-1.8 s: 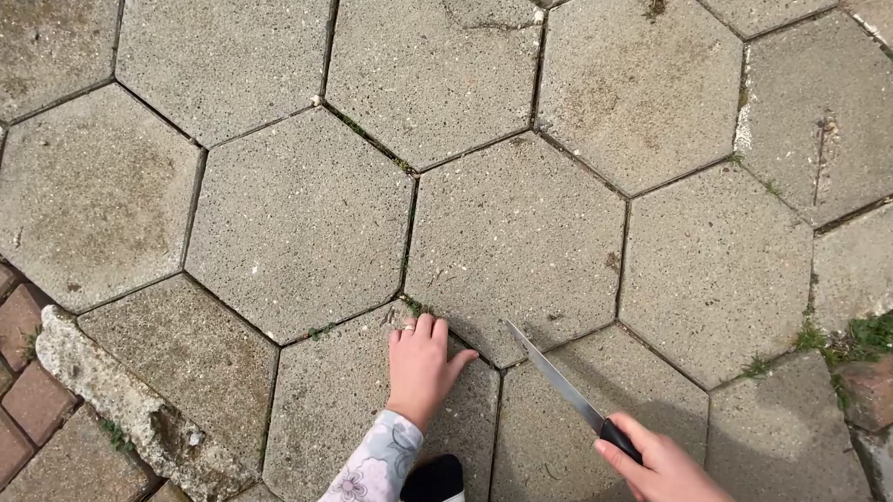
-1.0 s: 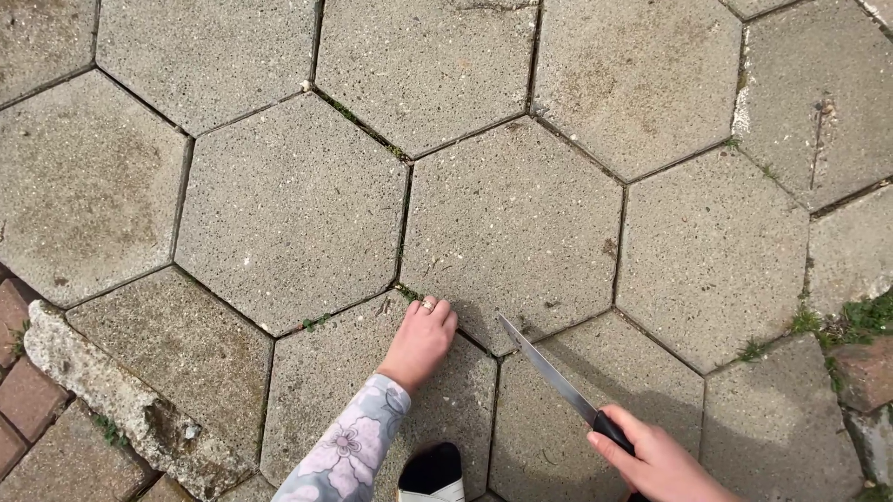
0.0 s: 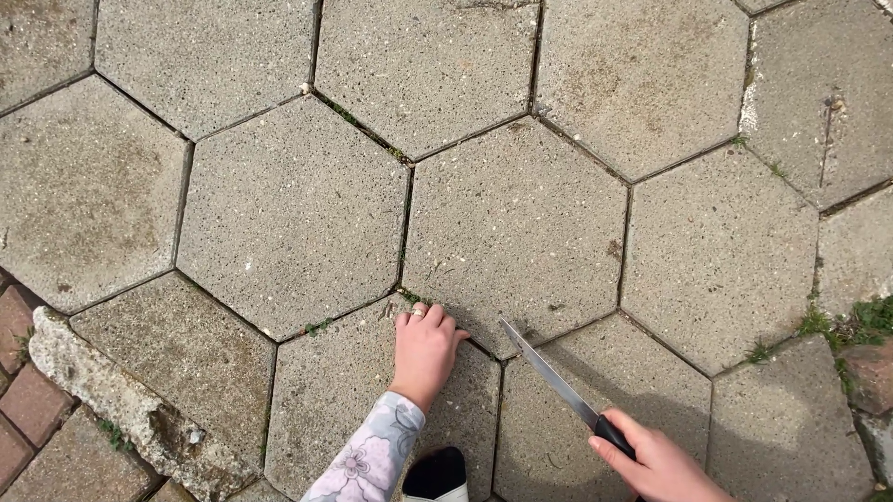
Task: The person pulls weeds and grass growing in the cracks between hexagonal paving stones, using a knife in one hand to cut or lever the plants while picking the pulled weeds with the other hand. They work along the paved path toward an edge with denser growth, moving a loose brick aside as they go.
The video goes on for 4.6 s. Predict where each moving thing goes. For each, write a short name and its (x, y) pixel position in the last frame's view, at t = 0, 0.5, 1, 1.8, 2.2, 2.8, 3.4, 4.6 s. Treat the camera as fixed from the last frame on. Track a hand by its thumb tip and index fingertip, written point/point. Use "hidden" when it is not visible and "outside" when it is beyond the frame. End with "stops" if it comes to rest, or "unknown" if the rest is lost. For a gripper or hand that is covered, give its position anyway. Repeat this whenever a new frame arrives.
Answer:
kitchen knife with black handle: (573, 399) (576, 402) (583, 405) (588, 384) (511, 365) (483, 348) (492, 339) (475, 353)
left hand: (468, 333)/(449, 332) (458, 309)/(445, 312) (495, 362)/(477, 357) (482, 350)/(485, 348) (381, 316)/(379, 307) (370, 303)/(362, 307) (360, 301)/(355, 304) (328, 311)/(326, 304)
right hand: (592, 445)/(599, 442) (594, 447)/(601, 443) (607, 446)/(611, 431) (609, 427)/(619, 415) (539, 399)/(544, 395) (497, 371)/(513, 362) (507, 361)/(529, 355) (478, 368)/(497, 387)

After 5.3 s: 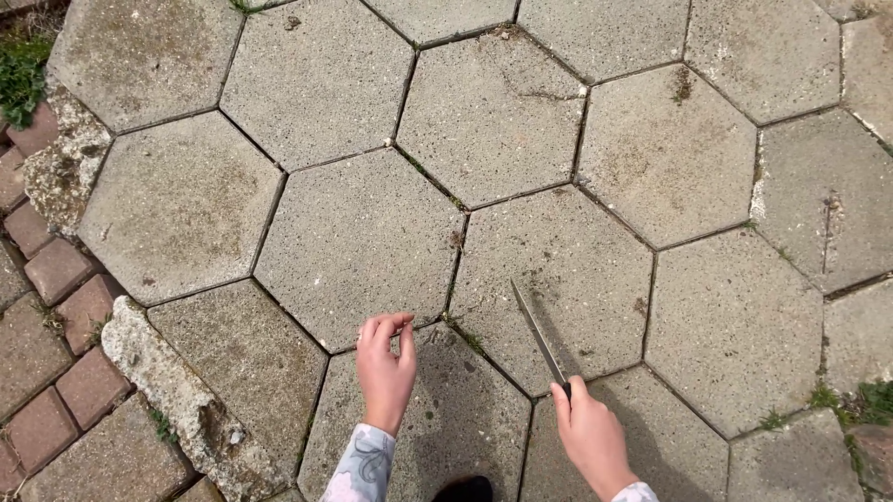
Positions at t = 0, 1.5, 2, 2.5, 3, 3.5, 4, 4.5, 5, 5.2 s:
kitchen knife with black handle: (551, 363) (580, 375) (565, 373) (531, 374) (527, 378) (513, 387) (540, 347) (535, 357) (539, 365) (540, 368)
green weed tuft with soil on its roots: (458, 329) (453, 319) (452, 321) (508, 182) stops
left hand: (410, 329)/(411, 318) (472, 341)/(474, 342) (472, 329)/(470, 327) (466, 303)/(466, 287) (454, 319)/(450, 314) (427, 261)/(421, 268) (458, 302)/(459, 273) (460, 291)/(462, 279) (453, 293)/(457, 289) (445, 273)/(443, 272)
right hand: (554, 389)/(564, 402) (582, 408)/(584, 421) (569, 400)/(579, 417) (540, 406)/(549, 410) (534, 408)/(541, 416) (519, 417)/(533, 428) (541, 373)/(547, 390) (537, 387)/(543, 402) (541, 397)/(548, 407) (544, 401)/(551, 414)

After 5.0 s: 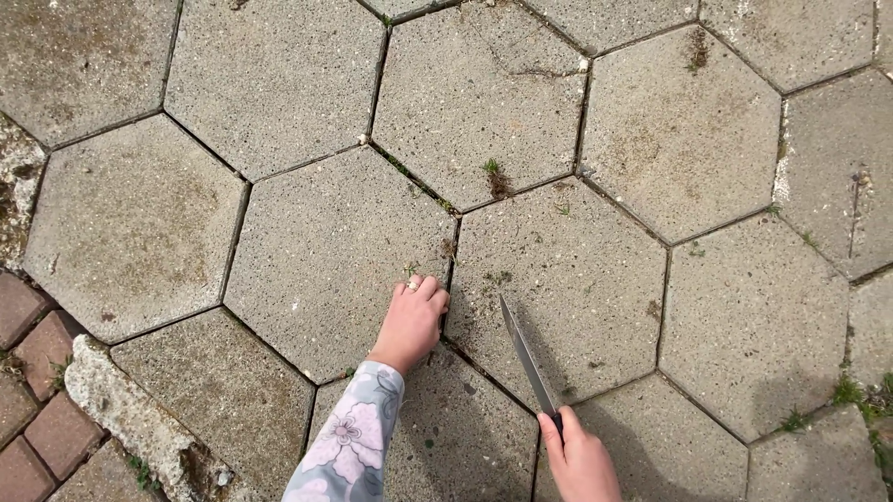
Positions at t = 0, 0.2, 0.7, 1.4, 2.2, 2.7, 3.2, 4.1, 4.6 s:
kitchen knife with black handle: (537, 382) (538, 386) (534, 394) (518, 403) (520, 407) (533, 418) (532, 418) (514, 384) (524, 368)
left hand: (439, 309)/(444, 303) (428, 292)/(426, 289) (452, 315)/(447, 296) (437, 280)/(432, 278) (449, 340)/(435, 343) (449, 339)/(447, 342) (449, 340)/(436, 329) (409, 324)/(406, 323) (394, 330)/(395, 323)
right hand: (541, 419)/(548, 428) (544, 424)/(552, 436) (540, 433)/(549, 434) (532, 440)/(545, 436) (534, 450)/(544, 447) (546, 461)/(561, 469) (543, 456)/(559, 460) (521, 400)/(545, 408) (530, 380)/(563, 391)

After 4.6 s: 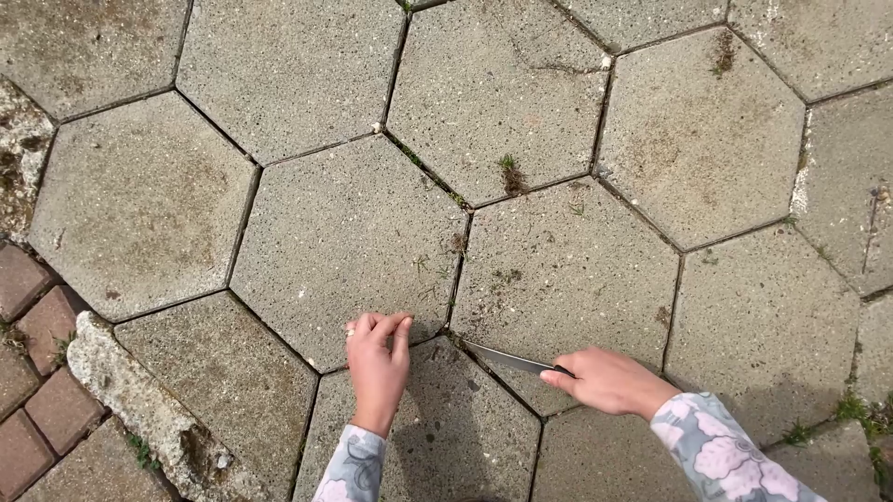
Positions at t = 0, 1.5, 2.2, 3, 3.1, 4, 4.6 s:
kitchen knife with black handle: (537, 367) (539, 391) (533, 410) (470, 396) (476, 385) (420, 333) (424, 321)
left hand: (409, 322)/(409, 315) (467, 343)/(453, 339) (425, 292)/(425, 288) (335, 377)/(333, 365) (333, 377)/(334, 365) (305, 389)/(306, 378) (278, 394)/(281, 382)
right hand: (543, 380)/(575, 392) (547, 422)/(555, 418) (542, 443)/(551, 435) (476, 417)/(495, 409) (481, 400)/(499, 386) (426, 342)/(448, 326) (426, 329)/(455, 313)

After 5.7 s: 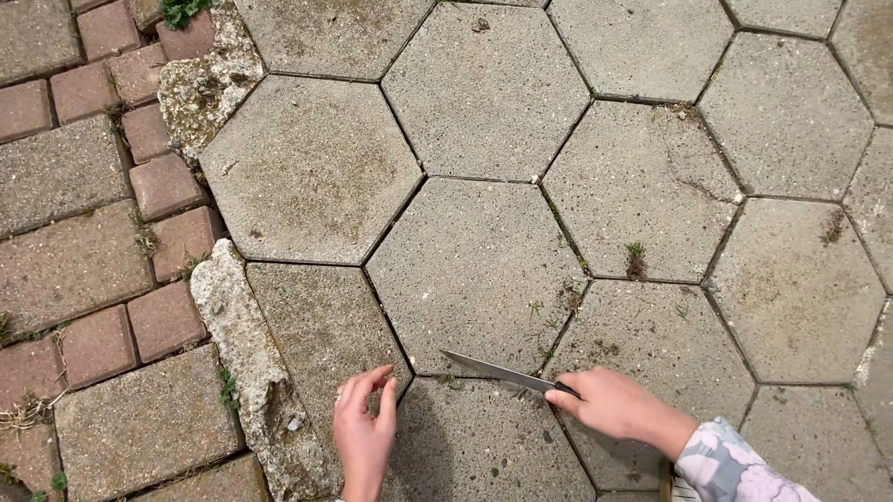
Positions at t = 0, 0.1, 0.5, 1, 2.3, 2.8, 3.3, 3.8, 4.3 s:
kitchen knife with black handle: (534, 383) (550, 329) (556, 374) (584, 412) (592, 313) (804, 302) (701, 323) (673, 302) (628, 303)
left hand: (394, 384)/(390, 369) (394, 384)/(389, 369) (395, 386)/(392, 372) (433, 382)/(431, 368) (478, 394)/(471, 397) (520, 380)/(522, 373) (621, 309)/(615, 299) (633, 299)/(641, 280) (575, 270)/(571, 269)
right hand: (545, 399)/(572, 411) (564, 355)/(570, 350) (564, 405)/(578, 409) (590, 444)/(604, 446) (598, 339)/(610, 354) (849, 353)/(837, 333) (725, 354)/(725, 343) (694, 328)/(695, 328) (640, 333)/(650, 338)

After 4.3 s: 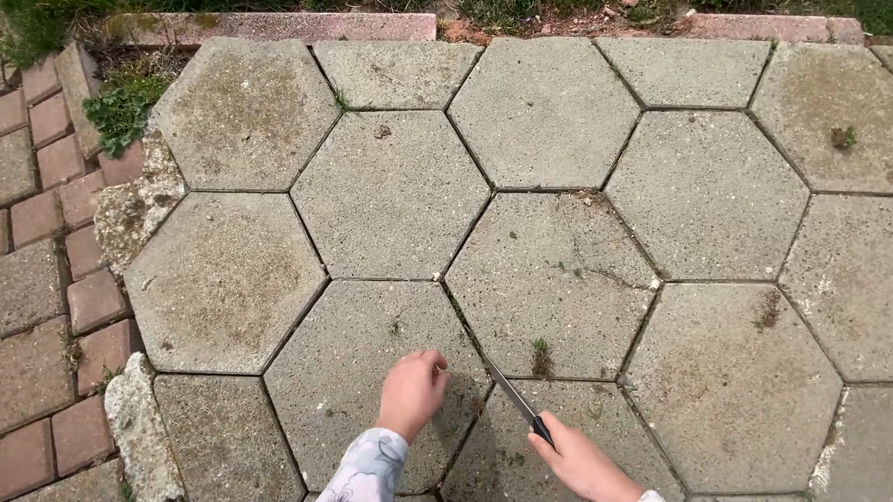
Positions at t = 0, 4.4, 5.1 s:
left hand: (448, 376)/(446, 373) (447, 287)/(449, 290) (466, 310)/(448, 290)

